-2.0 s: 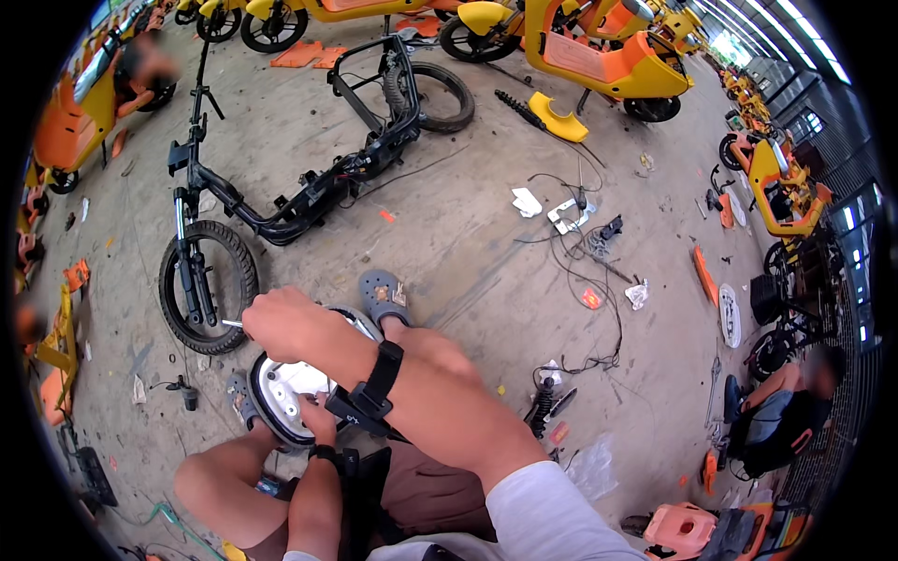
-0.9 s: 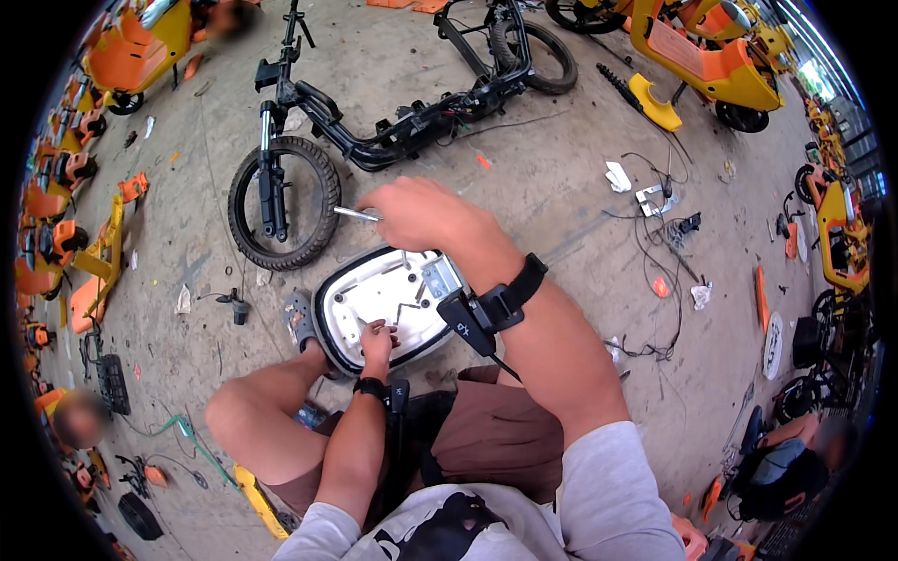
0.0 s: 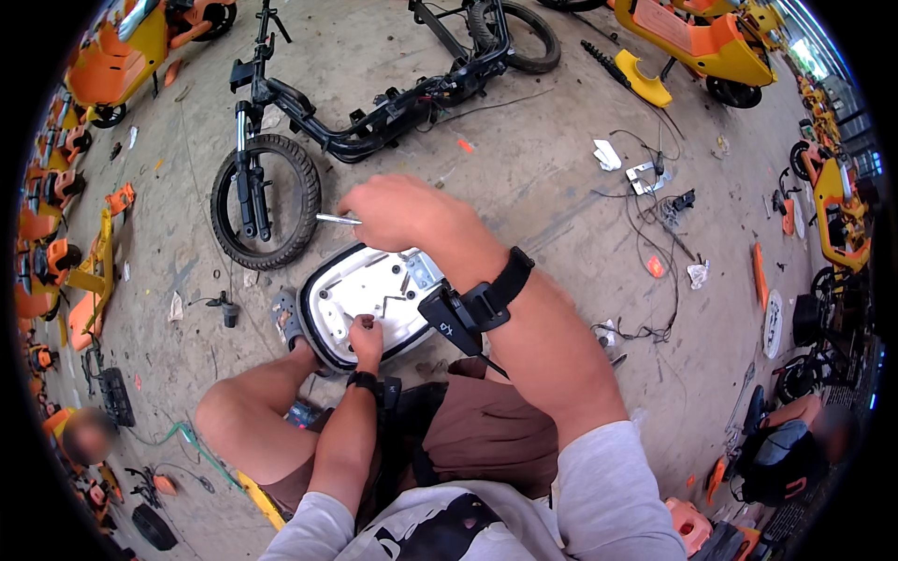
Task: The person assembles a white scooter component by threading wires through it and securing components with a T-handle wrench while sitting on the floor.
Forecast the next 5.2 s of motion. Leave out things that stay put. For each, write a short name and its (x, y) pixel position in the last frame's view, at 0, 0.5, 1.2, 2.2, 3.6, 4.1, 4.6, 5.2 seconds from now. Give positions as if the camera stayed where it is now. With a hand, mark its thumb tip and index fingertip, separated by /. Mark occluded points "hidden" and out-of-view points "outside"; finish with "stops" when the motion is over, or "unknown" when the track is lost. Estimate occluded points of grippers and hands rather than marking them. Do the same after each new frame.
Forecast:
silver T-handle wrench: (349, 220) (340, 227) (326, 226) (321, 236) (346, 240) stops
left hand: (376, 321)/(371, 316) (384, 307)/(375, 298) (381, 300)/(377, 300) (370, 311)/(371, 311) (387, 314)/(382, 314) stops
right hand: (373, 222)/(364, 221) (366, 234)/(350, 225) (361, 236)/(356, 232) (349, 237)/(336, 234) (360, 241)/(342, 236) stops

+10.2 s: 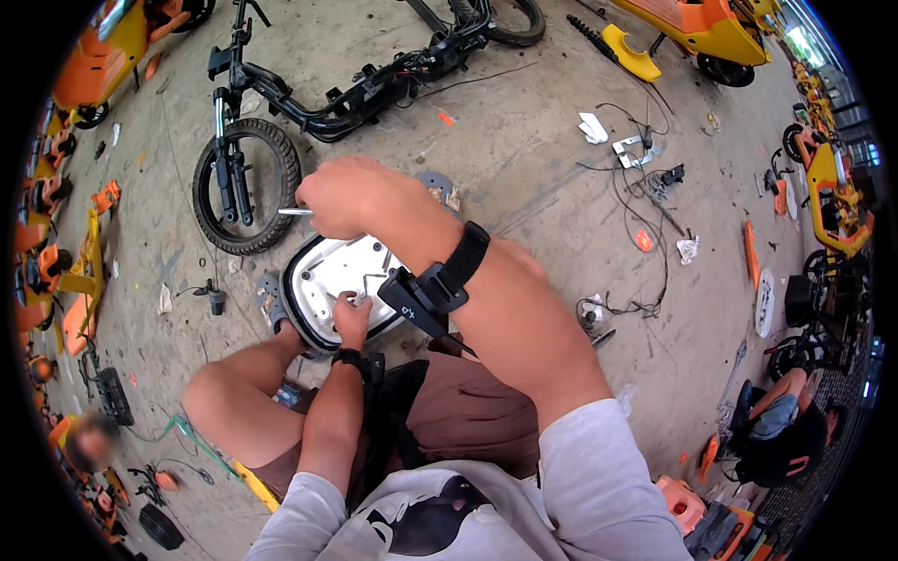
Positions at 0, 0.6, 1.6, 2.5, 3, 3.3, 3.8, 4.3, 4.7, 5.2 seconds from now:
silver T-handle wrench: (305, 212) (301, 211) (298, 212) (309, 214) (300, 211) (288, 221) (285, 225) (289, 223) stops
left hand: (366, 298)/(351, 292) (364, 299)/(353, 298) (368, 301)/(363, 292) (350, 289)/(344, 286) (345, 271)/(337, 267) stops
right hand: (333, 215)/(319, 210) (334, 217)/(327, 212) (331, 215)/(324, 214) (331, 215)/(323, 211) (329, 216)/(319, 211) (330, 230)/(322, 224) (327, 233)/(323, 231) (328, 234)/(325, 231) stops

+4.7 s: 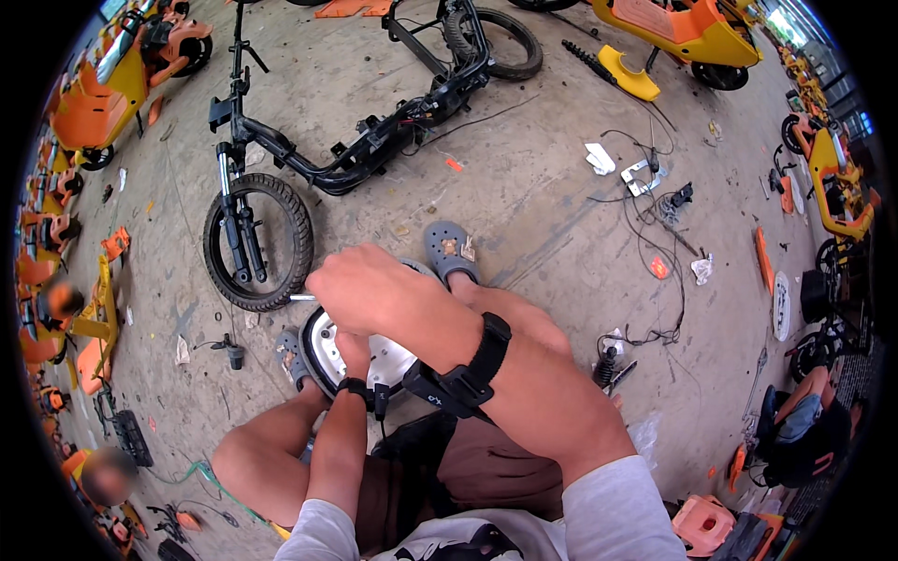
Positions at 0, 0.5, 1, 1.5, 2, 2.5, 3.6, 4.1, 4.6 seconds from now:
silver T-handle wrench: (307, 297) (311, 297) (309, 297) (313, 295) (308, 297) (322, 282) (389, 261) (401, 262) (406, 263)
left hand: (363, 320)/(358, 314) (367, 322)/(359, 316) (368, 324)/(358, 318) (369, 325)/(354, 316) (369, 327)/(355, 318) (343, 326)/(340, 315) (287, 327)/(277, 302) (297, 328)/(286, 301) (293, 335)/(285, 297)
right hand: (351, 309)/(344, 299) (354, 310)/(348, 301) (348, 304)/(346, 303) (352, 307)/(347, 302) (358, 310)/(352, 301) (353, 292)/(343, 279) (350, 246)/(363, 248) (367, 249)/(379, 248) (372, 250)/(381, 243)

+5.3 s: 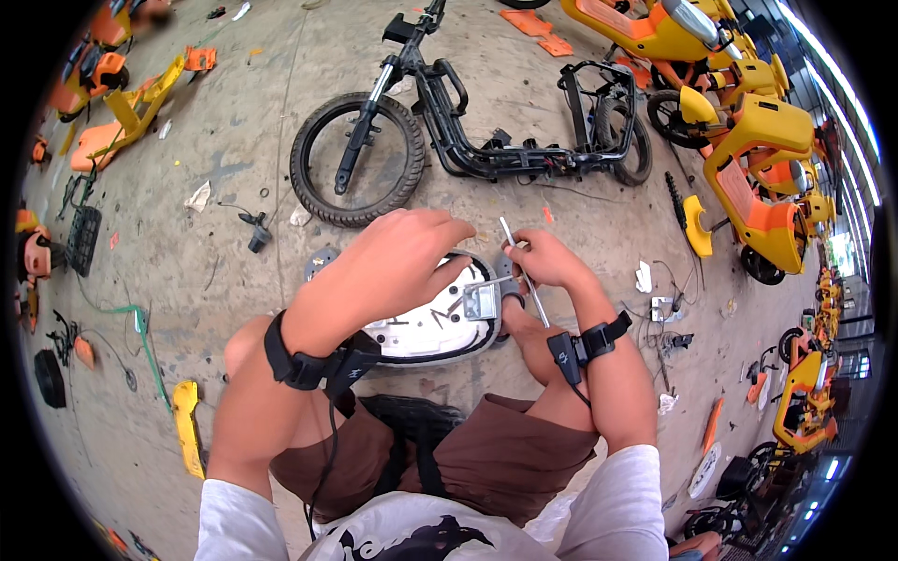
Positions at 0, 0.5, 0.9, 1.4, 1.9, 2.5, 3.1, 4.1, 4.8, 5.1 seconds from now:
silver T-handle wrench: (521, 275) (529, 273) (518, 271) (515, 273) (519, 271) (511, 262) (495, 274) (474, 266) (478, 253) (466, 258)
left hand: (458, 265)/(466, 235) (549, 431)/(577, 399) (586, 447)/(603, 412) (576, 445)/(587, 406) (547, 474)/(551, 432) (485, 464)/(481, 416) (457, 274)/(474, 237) (474, 279)/(447, 283) (482, 292)/(462, 291) (476, 270)/(469, 258)
right hand: (507, 250)/(507, 248) (512, 248)/(511, 247) (506, 248)/(505, 245) (504, 249)/(503, 244) (506, 252)/(504, 242) (504, 254)/(501, 239) (506, 287)/(492, 267) (492, 267)/(494, 255) (475, 267)/(474, 257) (483, 264)/(470, 255)

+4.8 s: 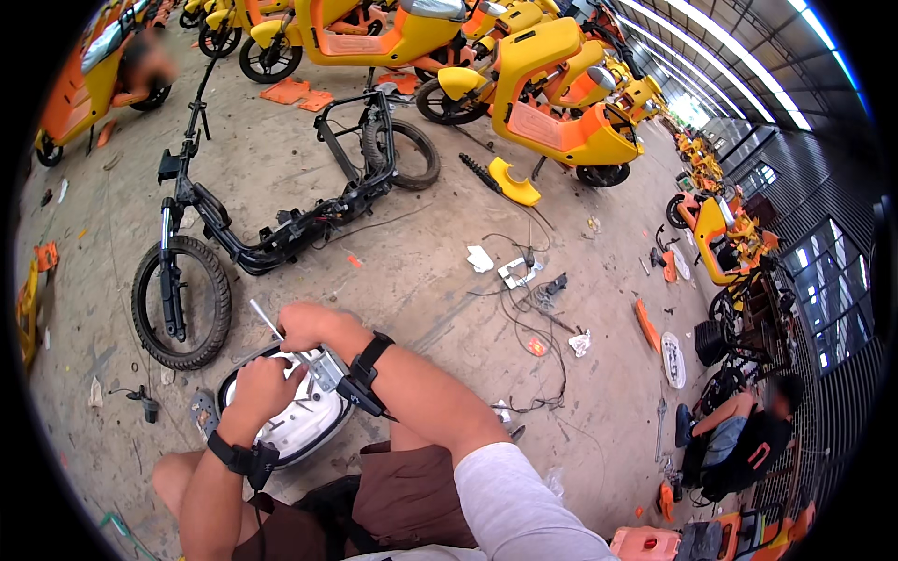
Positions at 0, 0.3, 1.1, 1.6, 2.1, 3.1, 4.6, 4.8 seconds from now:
left hand: (296, 369)/(283, 377) (275, 355)/(266, 348) (305, 370)/(294, 360) (293, 362)/(283, 356) (290, 359)/(282, 335) (305, 367)/(301, 370) (295, 356)/(283, 363) (290, 350)/(281, 362)
right hand: (288, 350)/(287, 341) (294, 343)/(283, 342) (293, 344)/(283, 335) (293, 330)/(282, 304) (291, 318)/(290, 308) (293, 348)/(266, 323) (300, 330)/(284, 318) (294, 332)/(278, 296)

